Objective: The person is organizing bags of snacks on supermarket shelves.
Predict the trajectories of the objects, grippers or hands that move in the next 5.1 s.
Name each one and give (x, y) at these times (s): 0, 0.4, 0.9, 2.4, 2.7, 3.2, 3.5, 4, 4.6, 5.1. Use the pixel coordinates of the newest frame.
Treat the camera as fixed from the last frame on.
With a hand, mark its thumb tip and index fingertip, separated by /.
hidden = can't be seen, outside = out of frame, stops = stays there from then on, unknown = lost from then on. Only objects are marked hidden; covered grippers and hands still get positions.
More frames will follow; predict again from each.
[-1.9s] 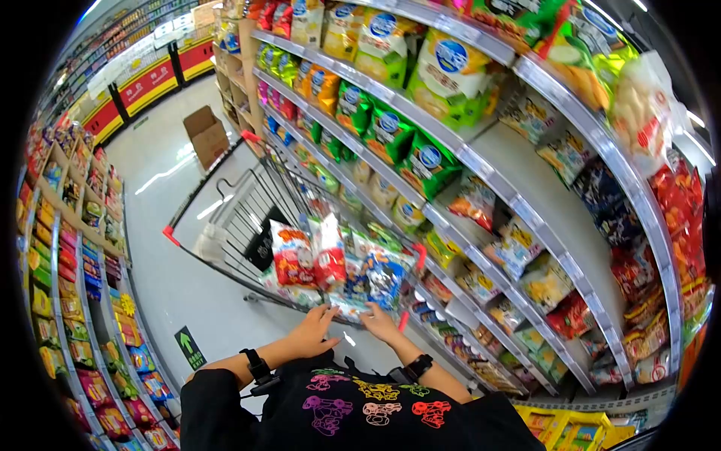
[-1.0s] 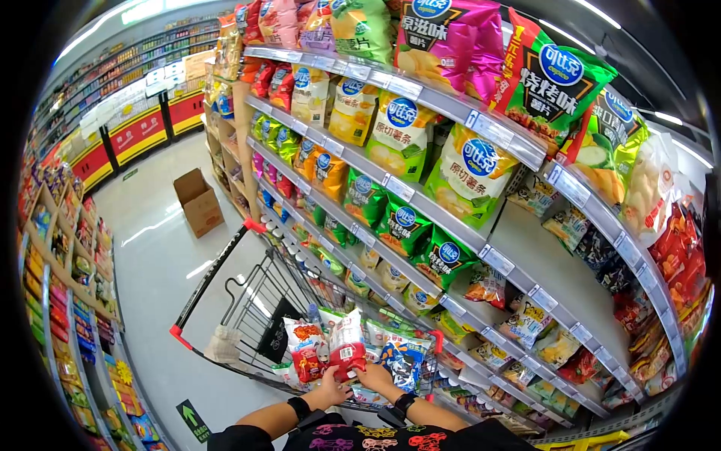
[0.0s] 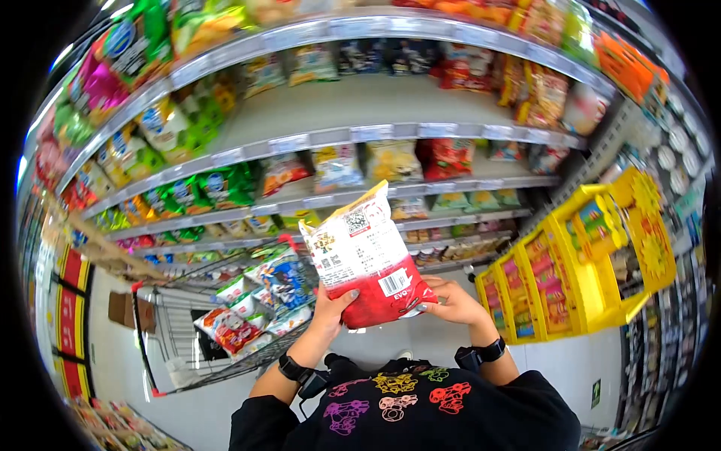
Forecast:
red and white cartoon snack bag: (363, 259) (461, 272) (492, 272) (475, 97) (470, 92) (481, 81) stops
left hand: (355, 290)/(344, 269) (436, 284)/(454, 288) (477, 288)/(490, 312) (484, 84)/(471, 73) (485, 84)/(465, 67) (475, 80)/(448, 51) (415, 115)/(383, 92) (372, 225)/(367, 219) (368, 317)/(365, 309) (286, 368)/(283, 360)
right hand: (423, 307)/(414, 297) (492, 295)/(472, 291) (509, 274)/(487, 267) (509, 86)/(515, 67) (494, 84)/(506, 65) (504, 89)/(518, 67) (483, 126)/(487, 104) (465, 225)/(468, 206) (489, 336)/(483, 325) (407, 349)/(403, 340)

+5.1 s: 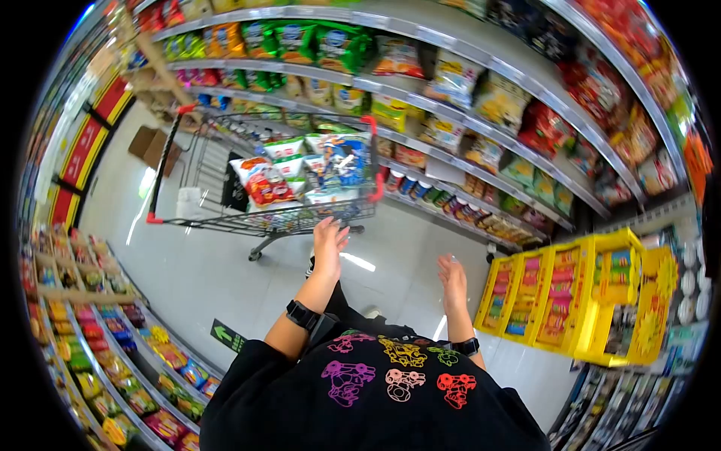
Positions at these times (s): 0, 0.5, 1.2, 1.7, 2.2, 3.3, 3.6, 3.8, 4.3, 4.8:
red and white cartoon snack bag: (264, 182) (264, 182) (261, 182) (255, 165) (273, 151) (565, 177) (604, 128) (616, 121) (623, 107) (614, 105)
left hand: (333, 224)/(330, 218) (231, 186)/(231, 188) (260, 178)/(254, 184) (257, 168)/(243, 169) (269, 168)/(251, 157) (544, 196)/(543, 168) (588, 147)/(583, 120) (600, 136)/(597, 113) (610, 107)/(603, 89) (603, 105)/(598, 88)
right hand: (454, 262)/(448, 256) (293, 179)/(293, 182) (274, 175)/(282, 184) (271, 167)/(278, 183) (297, 171)/(293, 177) (565, 209)/(575, 208) (610, 156)/(629, 152) (619, 150)/(639, 146) (626, 121)/(643, 114) (616, 122)/(631, 113)

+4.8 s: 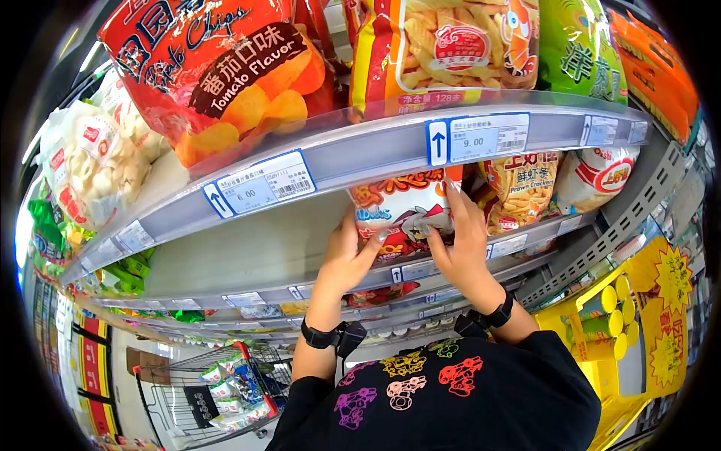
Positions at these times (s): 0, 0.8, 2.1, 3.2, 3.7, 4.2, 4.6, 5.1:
blue and white snack bag: (246, 381) (246, 381) (246, 381) (242, 386) (241, 391) (232, 395) (191, 383) (156, 390)
left hand: (382, 230)/(360, 195) (357, 307)/(340, 291) (281, 436)/(277, 432) (244, 404)/(236, 405) (237, 409)/(240, 408) (223, 417)/(220, 413) (181, 408)/(175, 402) (161, 429)/(155, 426)
right hand: (432, 228)/(450, 185) (421, 297)/(429, 276) (282, 425)/(272, 419) (238, 384)/(244, 392) (232, 384)/(238, 389) (236, 390)/(239, 392) (202, 378)/(204, 380) (163, 390)/(161, 393)

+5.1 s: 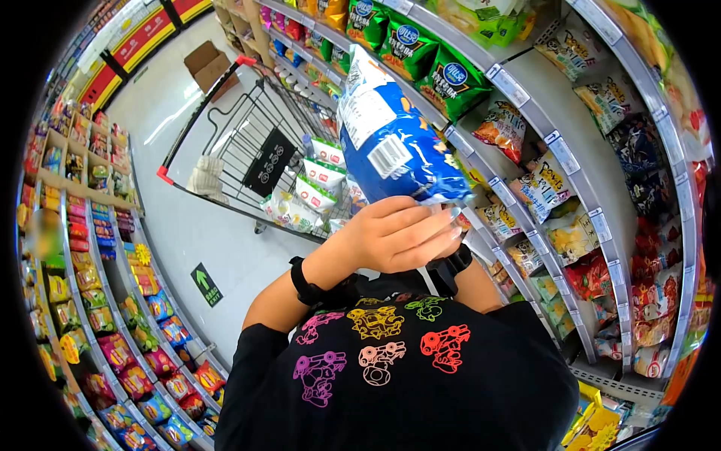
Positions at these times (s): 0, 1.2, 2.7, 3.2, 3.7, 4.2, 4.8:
blue and white snack bag: (394, 138) (402, 149) (543, 123) (567, 96) stops
left hand: (434, 238)/(450, 231) (362, 155)/(371, 144) (554, 107)/(537, 78) (563, 80)/(560, 58) (556, 68)/(562, 52) (369, 158)/(366, 150) (340, 217)/(336, 217)

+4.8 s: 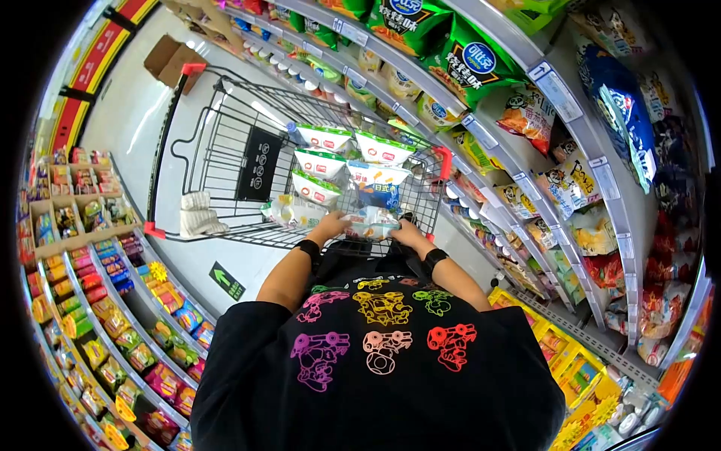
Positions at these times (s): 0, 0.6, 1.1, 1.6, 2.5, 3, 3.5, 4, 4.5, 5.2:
blue and white snack bag: (371, 223) (366, 227) (365, 227) (380, 188) (494, 242) (525, 283) (542, 301) (608, 357) (602, 361) (595, 347)
left hand: (351, 223)/(346, 219) (344, 230)/(340, 224) (342, 225)/(336, 226) (333, 182)/(322, 183) (485, 261)/(488, 200) (499, 305)/(508, 259) (527, 320)/(539, 287) (577, 398)/(611, 379) (580, 392)/(615, 367) unknown
right hand: (388, 234)/(394, 224) (389, 227)/(396, 229) (393, 225)/(395, 226) (440, 182)/(432, 179) (490, 249)/(491, 229) (535, 300)/(533, 283) (538, 314)/(545, 297) (596, 333)/(597, 323) (593, 340)/(599, 335) (593, 343)/(601, 334)

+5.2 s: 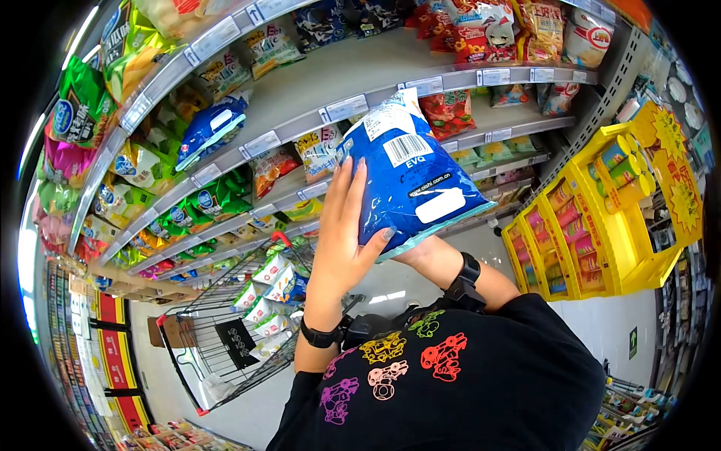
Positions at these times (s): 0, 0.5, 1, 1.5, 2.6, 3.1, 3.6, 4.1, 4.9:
blue and white snack bag: (408, 177) (414, 179) (411, 177) (394, 188) (279, 199) (284, 120) (277, 93) (285, 95) (294, 91)
right hand: (402, 180)/(363, 174) (416, 181)/(376, 175) (421, 196)/(388, 196) (411, 203)/(390, 202) (284, 252)/(311, 188) (316, 136)/(328, 113) (310, 90)/(311, 73) (316, 97)/(322, 74) (272, 280)/(265, 275)

